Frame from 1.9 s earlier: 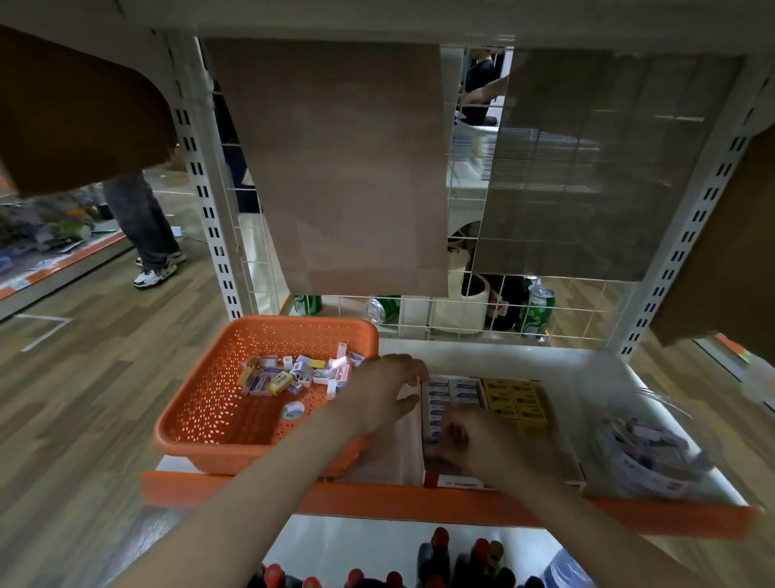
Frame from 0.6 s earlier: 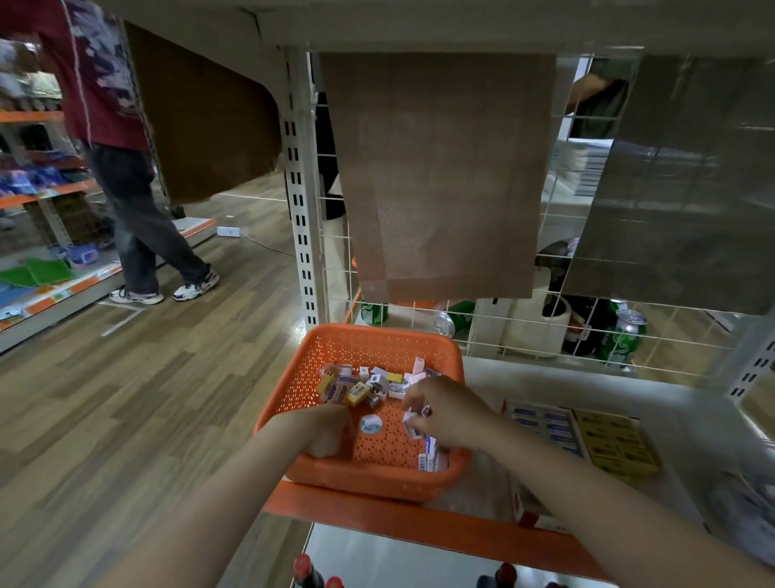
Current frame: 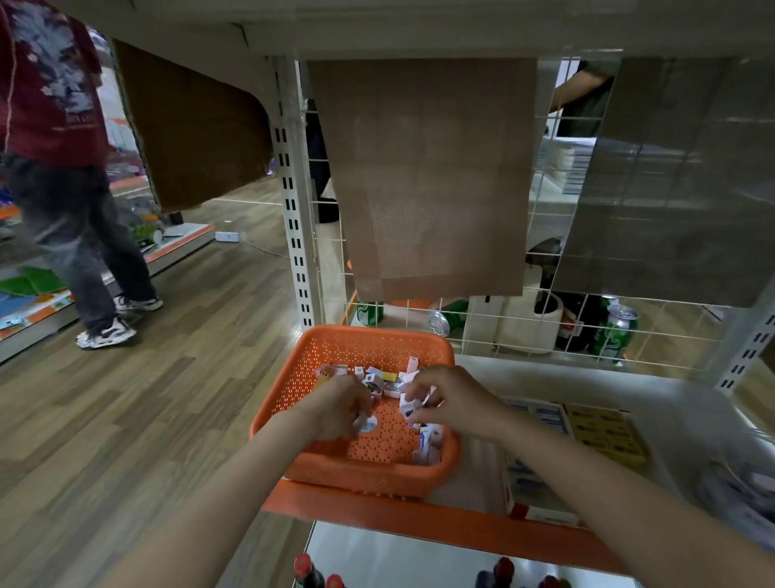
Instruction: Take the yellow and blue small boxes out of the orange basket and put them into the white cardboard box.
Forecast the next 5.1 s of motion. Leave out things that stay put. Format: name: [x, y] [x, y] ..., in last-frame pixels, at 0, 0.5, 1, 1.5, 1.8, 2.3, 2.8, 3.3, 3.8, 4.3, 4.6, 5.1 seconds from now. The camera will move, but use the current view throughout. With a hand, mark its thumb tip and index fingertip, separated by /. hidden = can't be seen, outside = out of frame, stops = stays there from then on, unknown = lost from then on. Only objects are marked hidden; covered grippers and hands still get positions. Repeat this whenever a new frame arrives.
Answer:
small white eraser box: [411, 405] [533, 402] [740, 448] hidden hidden hidden hidden hidden hidden hidden hidden hidden
small white and blue eraser box: [361, 421] [471, 397] [606, 430] [646, 438] [655, 445] [704, 445] hidden hidden hidden hidden hidden hidden
small blue and white eraser box: hidden hidden hidden hidden hidden hidden hidden hidden hidden hidden [409, 438] [431, 405]
left hand: [359, 429]/[372, 421] [458, 394]/[483, 382] [595, 423]/[623, 411] [637, 437]/[681, 399] [650, 445]/[689, 379] [644, 442]/[653, 413] [597, 434]/[605, 422] [462, 400]/[472, 394] [353, 412]/[363, 401] [343, 419]/[358, 411] [351, 419]/[362, 412] [401, 443]/[419, 441]
right hand: [405, 416]/[405, 403] [530, 408]/[528, 402] [739, 460]/[735, 453] outside/[764, 445] [664, 458]/[660, 429] [703, 456]/[699, 433] outside [566, 407]/[558, 396] [408, 430]/[397, 419] [413, 440]/[414, 431] [406, 435]/[395, 426] [434, 404]/[418, 397]

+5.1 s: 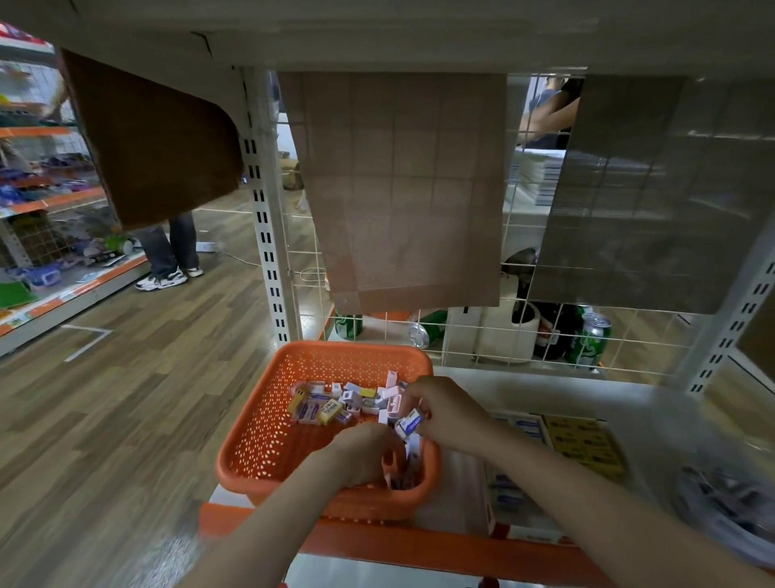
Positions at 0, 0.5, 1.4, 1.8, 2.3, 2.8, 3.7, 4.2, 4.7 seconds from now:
small blue and white eraser box: [409, 423] [413, 420] [419, 409] [469, 415] [565, 449] [535, 480] [535, 460] [559, 499] hidden
small blue and white eraser box: hidden hidden [372, 453] [415, 423] [516, 447] [509, 463] [507, 461] [513, 483] [510, 477]
left hand: [380, 463]/[399, 460] [383, 472]/[391, 479] [364, 452]/[366, 441] [404, 429]/[405, 417] [515, 449]/[508, 420] [504, 452]/[506, 425] [502, 453]/[500, 429] [527, 484]/[518, 444] [518, 477]/[517, 437]
right hand: [413, 423]/[396, 415] [419, 422]/[401, 411] [423, 414]/[411, 401] [467, 420]/[463, 411] [557, 455]/[552, 447] [529, 486]/[515, 466] [508, 458]/[507, 443] [560, 500]/[571, 505] [563, 494]/[547, 476]

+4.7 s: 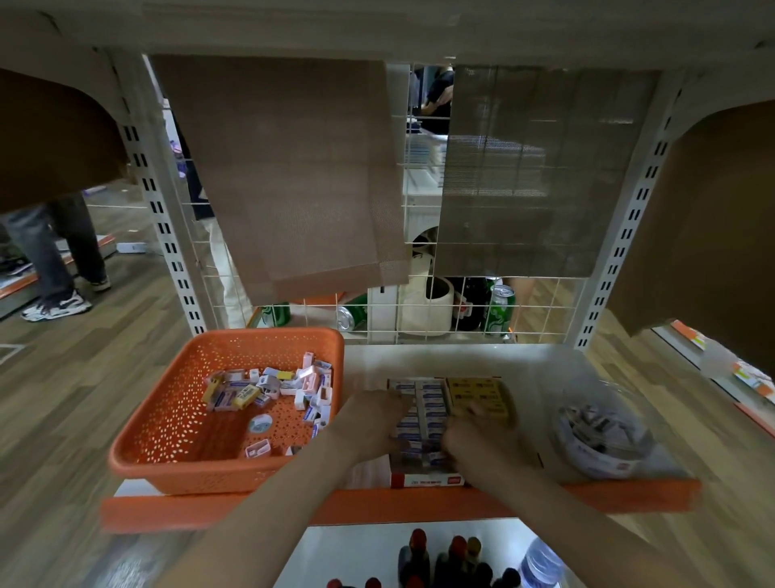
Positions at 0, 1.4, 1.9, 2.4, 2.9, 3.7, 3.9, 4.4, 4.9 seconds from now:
small white and dark blue eraser box: hidden hidden hidden [292, 414] [298, 409] [434, 395] [477, 399] [595, 401] hidden
small white and red eraser box: [258, 450] [258, 450] [258, 450] [263, 444] hidden hidden hidden hidden [472, 415]
left hand: [414, 431]/[416, 397] [276, 381]/[285, 375] [235, 413]/[241, 413] [266, 442]/[268, 425] [257, 425]/[269, 402] [367, 378]/[371, 371] [402, 389]/[411, 373] [459, 401]/[468, 387] [469, 406]/[474, 387]
right hand: [453, 441]/[443, 428] [318, 386]/[315, 387] [288, 430]/[289, 423] [293, 407]/[281, 404] [298, 407]/[288, 397] [428, 397]/[428, 389] [469, 400]/[471, 394] [588, 403]/[592, 394] [501, 410]/[495, 393]

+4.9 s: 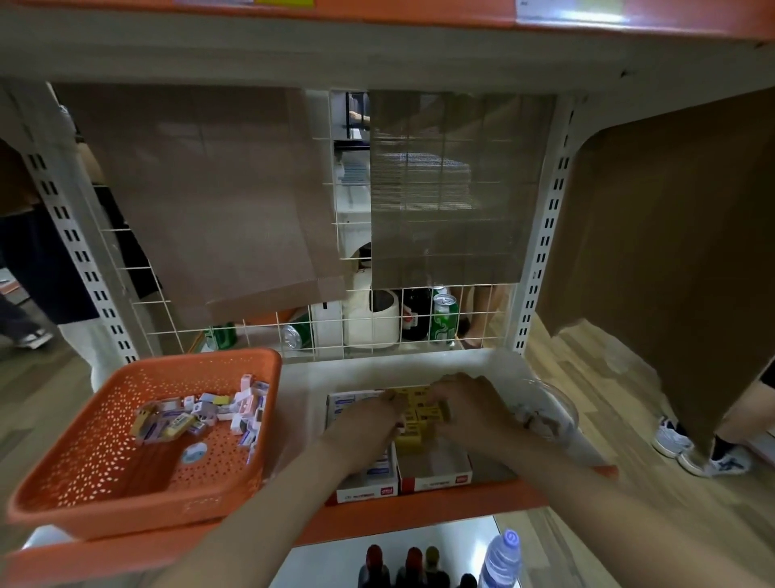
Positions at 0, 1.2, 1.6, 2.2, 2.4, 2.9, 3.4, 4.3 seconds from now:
left hand: [399, 416]/[405, 396] [355, 418]/[351, 413] [332, 402]/[325, 396] [176, 433]/[185, 418] [166, 436]/[182, 419] [175, 442]/[171, 442] [174, 446]/[173, 442] [193, 445]/[197, 433]
right hand: [429, 417]/[425, 401] [540, 401]/[542, 386] [478, 382]/[475, 367] [240, 416]/[233, 411] [242, 425]/[235, 418] [234, 446]/[242, 432] [229, 461]/[240, 440] [219, 439]/[217, 417]

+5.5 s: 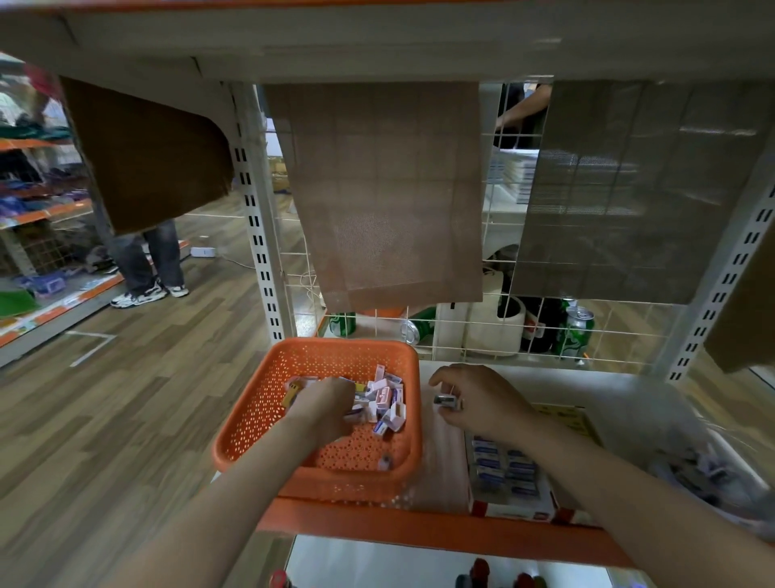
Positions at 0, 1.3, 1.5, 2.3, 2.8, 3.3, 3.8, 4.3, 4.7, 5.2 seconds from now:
small white and dark blue eraser box: [447, 400] [733, 454] hidden hidden hidden hidden hidden hidden hidden hidden
small blue and white eraser box: [356, 409] [536, 429] [539, 429] [545, 415] [530, 460] [522, 481] [525, 480] hidden hidden hidden
left hand: [348, 414]/[346, 405] [537, 426]/[534, 406] [539, 427]/[535, 406] [527, 424]/[521, 406] [492, 449]/[487, 428] [494, 466]/[487, 442] [483, 471]/[479, 451] [484, 470]/[479, 453] [470, 432]/[448, 431] [341, 420]/[331, 407]
right hand: [432, 404]/[425, 377] [728, 461]/[703, 422] [695, 446]/[680, 413] [551, 423]/[562, 412] [523, 475]/[520, 453] [525, 483]/[526, 474] [525, 469]/[508, 454] [520, 472]/[508, 461] [497, 421]/[494, 420] [384, 430]/[379, 419]

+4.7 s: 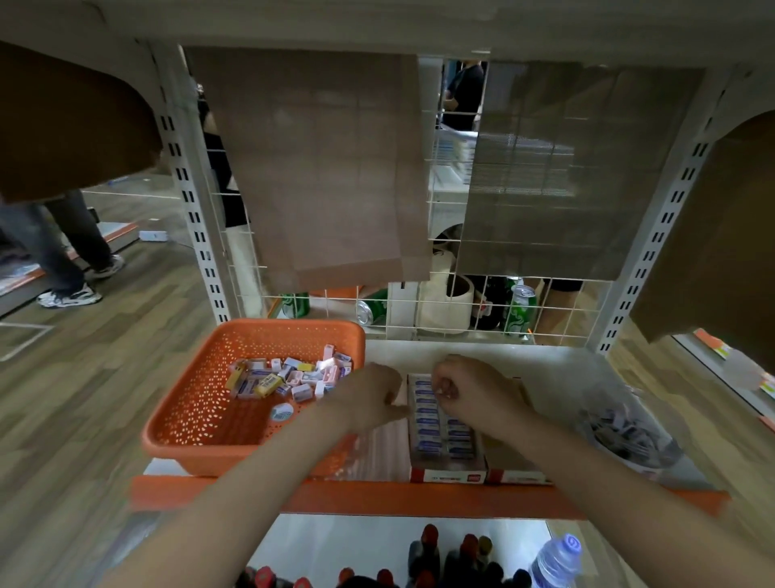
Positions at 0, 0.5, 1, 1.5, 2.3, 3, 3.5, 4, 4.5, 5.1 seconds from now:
small blue and white eraser box: [332, 435] [332, 435] [325, 429] [329, 389] [355, 366] [518, 389] [552, 393] [619, 403] hidden hidden
small white and purple eraser box: hidden hidden hidden hidden [316, 364] [458, 387] [500, 392] [554, 396] [577, 402] hidden
left hand: [410, 404]/[388, 404] [285, 399]/[276, 388] [264, 402]/[263, 393] [306, 378]/[302, 374] [316, 359]/[323, 352] [456, 387]/[465, 375] [503, 394]/[507, 381] [554, 395]/[561, 382] [577, 400]/[580, 390] [625, 395]/[636, 372]
right hand: [436, 393]/[433, 392] [328, 407]/[325, 397] [320, 419]/[323, 409] [324, 396]/[327, 390] [354, 379]/[352, 363] [511, 399]/[499, 373] [549, 407]/[543, 392] [619, 415]/[612, 404] [661, 406]/[645, 386] [714, 422]/[694, 410]

